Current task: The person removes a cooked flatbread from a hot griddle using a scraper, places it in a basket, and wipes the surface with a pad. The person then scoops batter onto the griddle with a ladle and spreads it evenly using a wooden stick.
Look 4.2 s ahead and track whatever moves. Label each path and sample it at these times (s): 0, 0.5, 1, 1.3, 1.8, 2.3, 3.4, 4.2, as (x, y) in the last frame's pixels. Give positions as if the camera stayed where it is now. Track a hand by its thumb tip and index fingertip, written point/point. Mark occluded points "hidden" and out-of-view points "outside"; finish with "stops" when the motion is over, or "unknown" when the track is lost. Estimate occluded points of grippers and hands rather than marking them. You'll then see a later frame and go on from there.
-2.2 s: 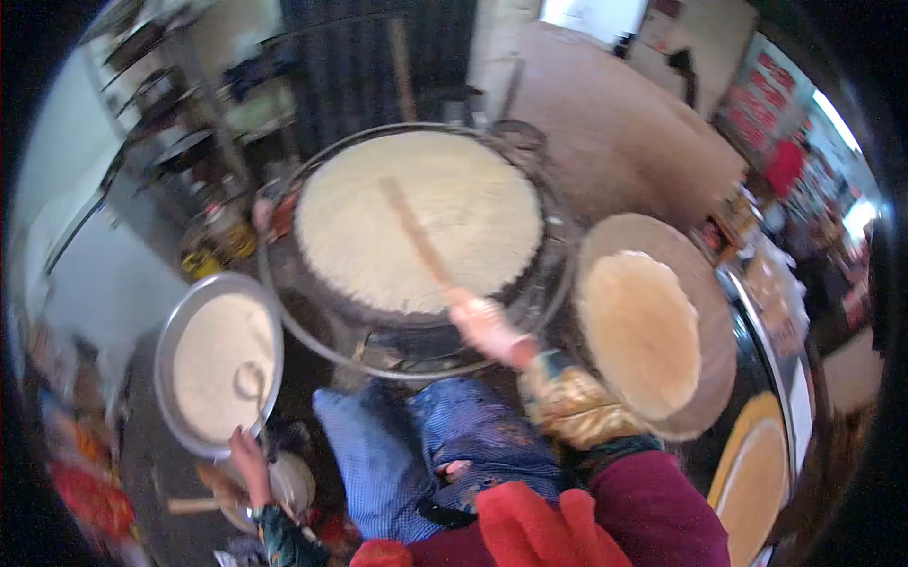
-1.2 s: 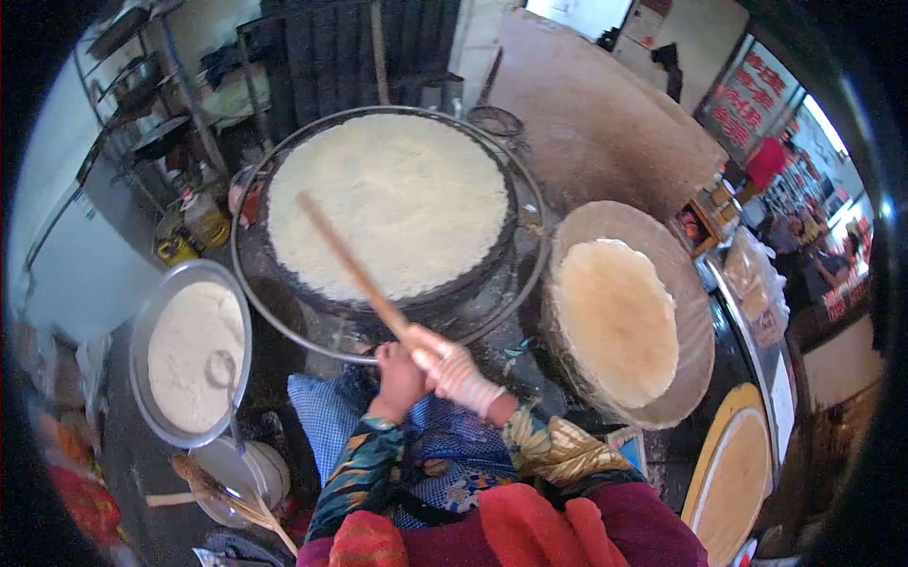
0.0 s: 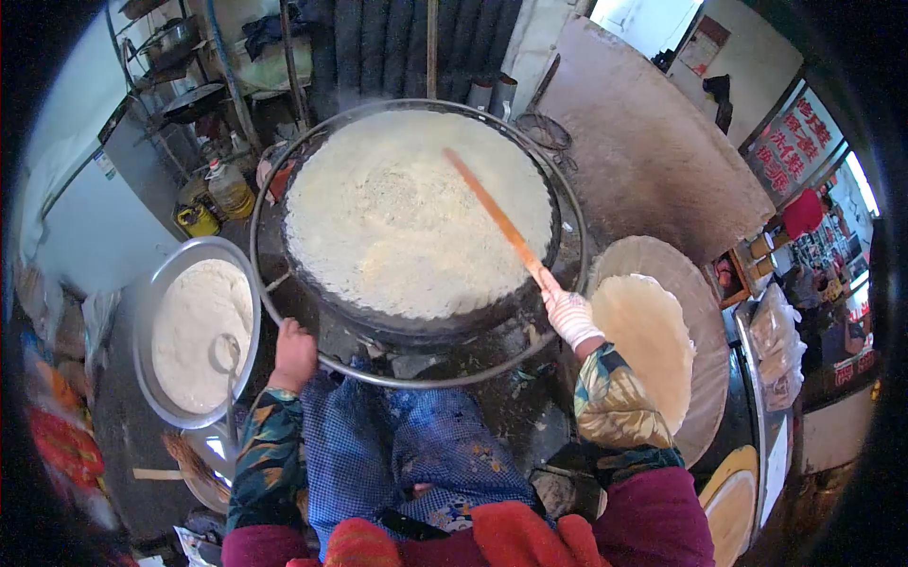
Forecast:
curved wooden spreading stick: (498, 218) (530, 195) (443, 353) (318, 408) (265, 516) (246, 507) (246, 507) hidden
straight flat wooden stick: (263, 526) (263, 526) (263, 526) (263, 526) (263, 526) (263, 526) (263, 526) (455, 526)
left hand: (311, 346)/(308, 345) (265, 295)/(267, 289) (392, 391)/(390, 387) (410, 534)/(402, 523) outside outside outside (401, 553)/(409, 539)
right hand: (546, 294)/(544, 271) (548, 261)/(551, 249) (496, 437)/(487, 410) (435, 505)/(405, 477) (279, 535)/(284, 540) outside (317, 527)/(316, 519) (563, 535)/(534, 527)

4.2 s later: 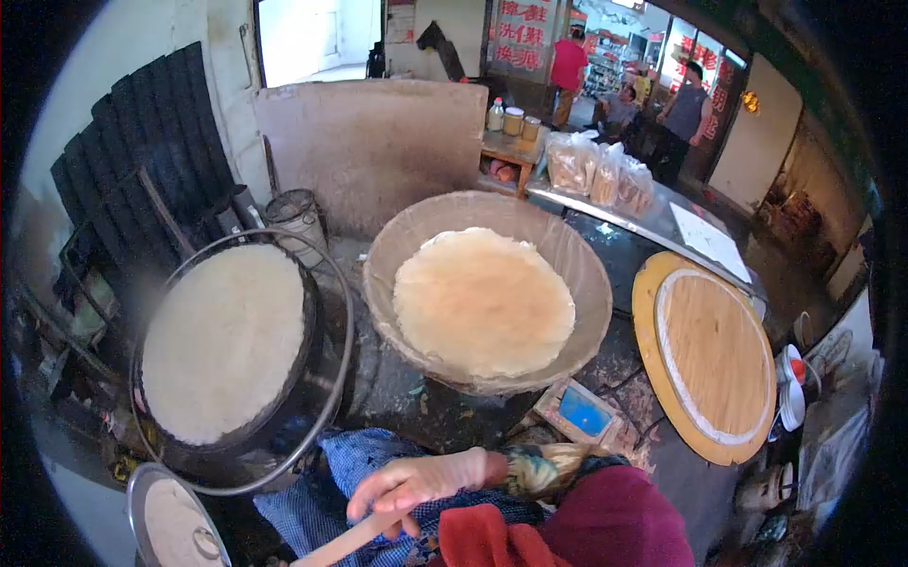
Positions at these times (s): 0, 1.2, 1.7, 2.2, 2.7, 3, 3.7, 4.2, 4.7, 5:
straight flat wooden stick: (348, 540) (220, 428) (329, 379) (250, 426) (319, 357) (257, 363) (321, 374) (229, 386) (253, 427) (317, 359)
left hand: outside/(287, 558) (197, 420)/(183, 404) (315, 391)/(287, 354) (234, 416)/(211, 395) (307, 371)/(286, 331) (247, 357)/(232, 334) (306, 386)/(280, 344) (218, 380)/(198, 360) (250, 432)/(212, 395) (308, 358)/(289, 327)
right hand: (389, 499)/(377, 506) (269, 451)/(262, 440) (400, 465)/(397, 444) (309, 455)/(301, 442) (367, 447)/(369, 429) (295, 404)/(294, 398) (390, 468)/(390, 445) (270, 418)/(268, 412) (362, 485)/(350, 462) (363, 431)/(362, 418)

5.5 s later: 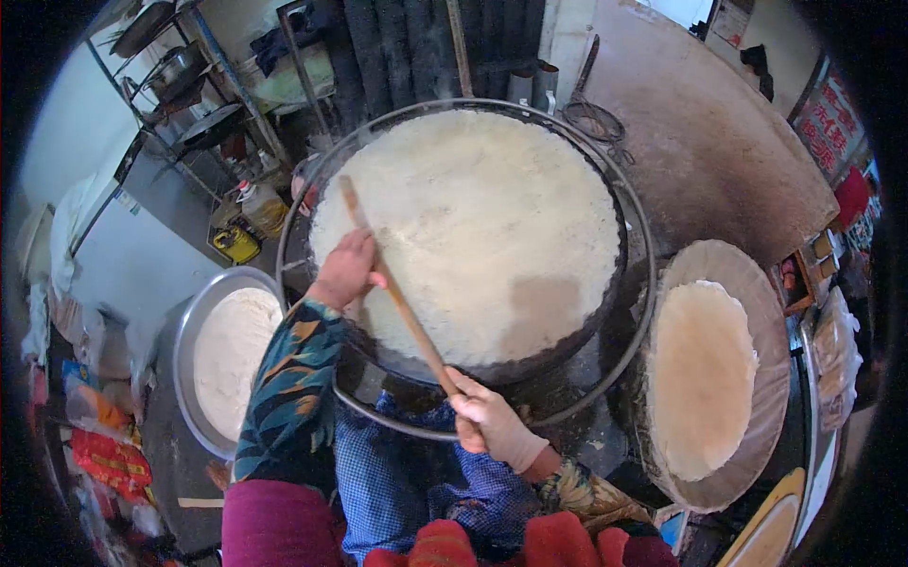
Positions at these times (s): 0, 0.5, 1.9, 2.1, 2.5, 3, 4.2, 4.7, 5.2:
straight flat wooden stick: (400, 302) (536, 341) (561, 322) (509, 288) (354, 349) (614, 282) hidden hidden (302, 563)
blue scraper: (672, 530) (672, 530) (672, 530) (672, 530) (672, 530) (672, 530) (672, 530) (663, 519) (645, 508)
left hand: (388, 284)/(370, 240) (535, 380)/(541, 307) (556, 319)/(550, 273) (501, 277)/(488, 242) (325, 346)/(303, 307) (407, 437)/(389, 409) (459, 488)/(455, 490) (478, 496)/(475, 494) (479, 493)/(479, 488)
right hand: (457, 404)/(447, 377) (546, 504)/(560, 475) (563, 461)/(568, 433) (537, 410)/(532, 386) (429, 448)/(427, 412) (628, 398)/(634, 374) (620, 544)/(646, 529) (640, 544)/(674, 534) (638, 528)/(639, 513)

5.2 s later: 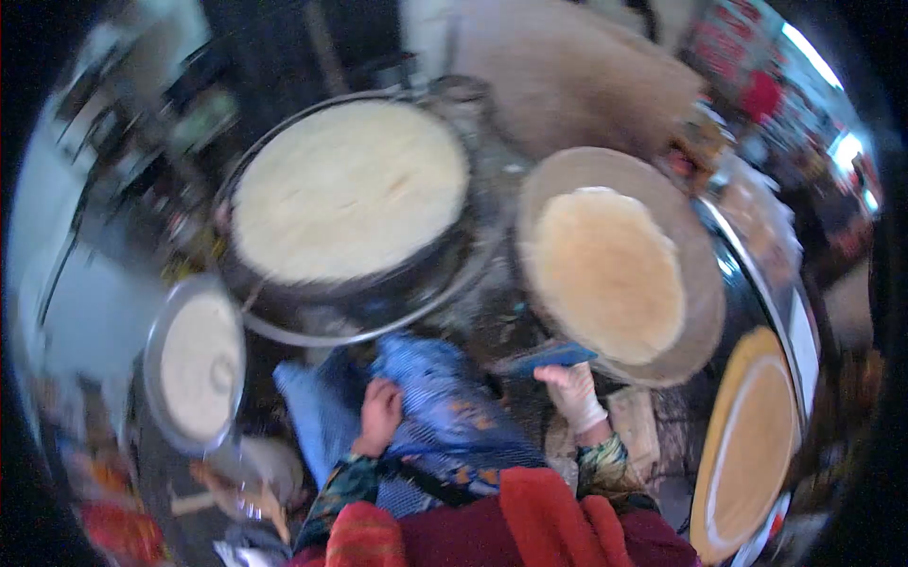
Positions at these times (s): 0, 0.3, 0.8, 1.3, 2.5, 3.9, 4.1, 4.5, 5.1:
large thin flatbread: (349, 190) (349, 190) (349, 190) (349, 190) (349, 190) (315, 179) (322, 175) (323, 173) (332, 164)
round rotating griddle with metal ring: (350, 201) (350, 201) (350, 201) (340, 206) (311, 218) (338, 205) (331, 200) (342, 201) (342, 201)
blue scraper: (546, 360) (351, 324) (360, 294) (354, 285) (339, 281) (247, 257) (240, 247) (227, 246) (237, 216)
left hand: (397, 396)/(396, 392) (380, 399)/(378, 396) (196, 324)/(196, 309) (311, 350)/(310, 354) (324, 383)/(293, 365) (241, 315)/(241, 315) (305, 345)/(305, 346) (330, 388)/(298, 371) (323, 379)/(287, 368)
right hand: (536, 371)/(530, 356) (372, 322)/(358, 308) (366, 287)/(363, 283) (365, 275)/(366, 273) (363, 261)/(364, 260) (298, 256)/(288, 245) (286, 246)/(284, 239) (277, 245)/(275, 240) (286, 216)/(288, 214)

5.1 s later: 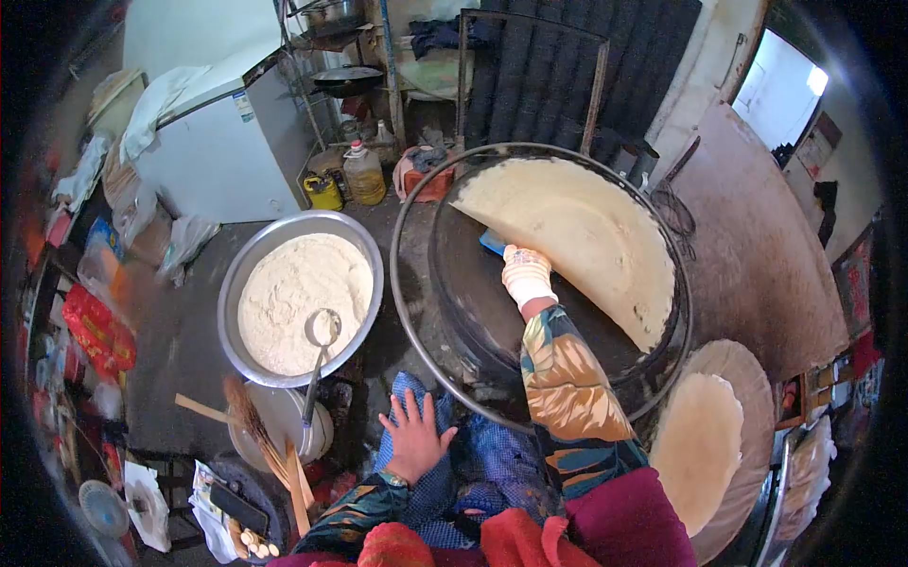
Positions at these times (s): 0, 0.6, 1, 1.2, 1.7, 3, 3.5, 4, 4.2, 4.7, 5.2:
large thin flatbread: (579, 238) (594, 238) (578, 249) (593, 268) (599, 275) (622, 362) (793, 419) (711, 453) (702, 460) (681, 462) (681, 462)
blue scraper: (495, 242) (518, 210) (582, 390) (597, 455) outside outside stops
right hand: (515, 259)/(514, 254) (531, 225)/(535, 222) (608, 264)/(611, 258) (658, 340)/(663, 334) outside (712, 417)/(706, 409) (841, 371)/(841, 374) (654, 483)/(654, 482) (650, 492)/(651, 491) (636, 448)/(644, 438) (302, 507)/(298, 493)

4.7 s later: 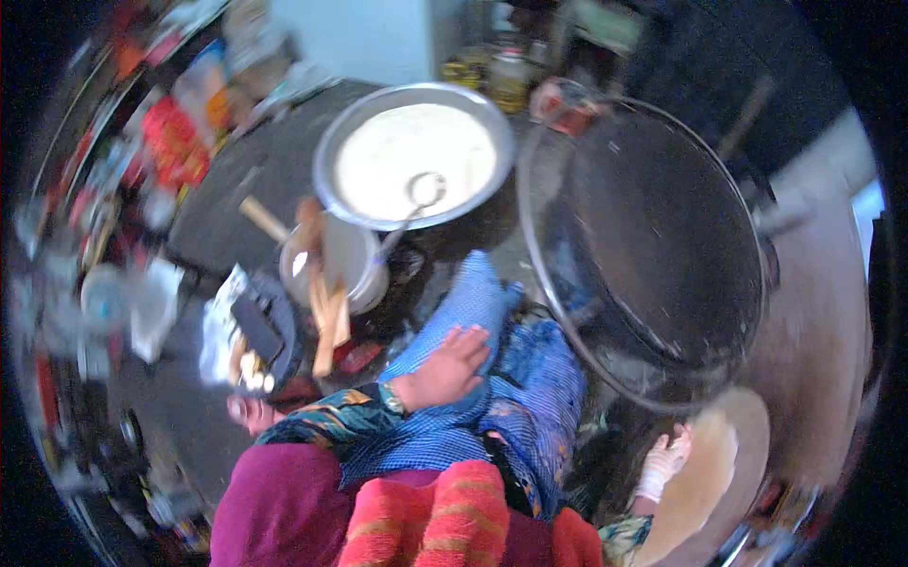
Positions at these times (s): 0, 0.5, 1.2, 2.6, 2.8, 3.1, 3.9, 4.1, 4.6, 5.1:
curved wooden spreading stick: (340, 315) (340, 315) (327, 304) (341, 231) (347, 202) (376, 202) (631, 306) (620, 305) (647, 316) (671, 327)
metal ladle: (418, 204) (418, 204) (418, 204) (418, 204) (418, 204) (418, 204) (428, 203) (453, 157) (442, 198) (430, 211)
straw hand brush: (315, 262) (315, 262) (315, 262) (311, 257) (333, 257) (304, 240) (316, 236) stops
small pale food slice: (267, 383) (243, 380) (211, 389) hidden hidden hidden hidden hidden hidden hidden
left hand: (476, 381)/(485, 351) (264, 394)/(248, 378) (232, 396)/(224, 383) (317, 294)/(296, 258) (321, 310)/(316, 269) (313, 261)/(302, 227) (412, 233)/(412, 236) (418, 205)/(421, 184) (411, 243)/(416, 221) (396, 235)/(389, 249)
right hand: (661, 436)/(672, 430) (335, 338)/(338, 322) (335, 314)/(334, 317) (379, 283)/(387, 277) (382, 263)/(395, 267) (433, 294)/(451, 292) (550, 414)/(551, 415) (549, 407)/(549, 409) (561, 409)/(558, 411) (568, 416)/(566, 413)

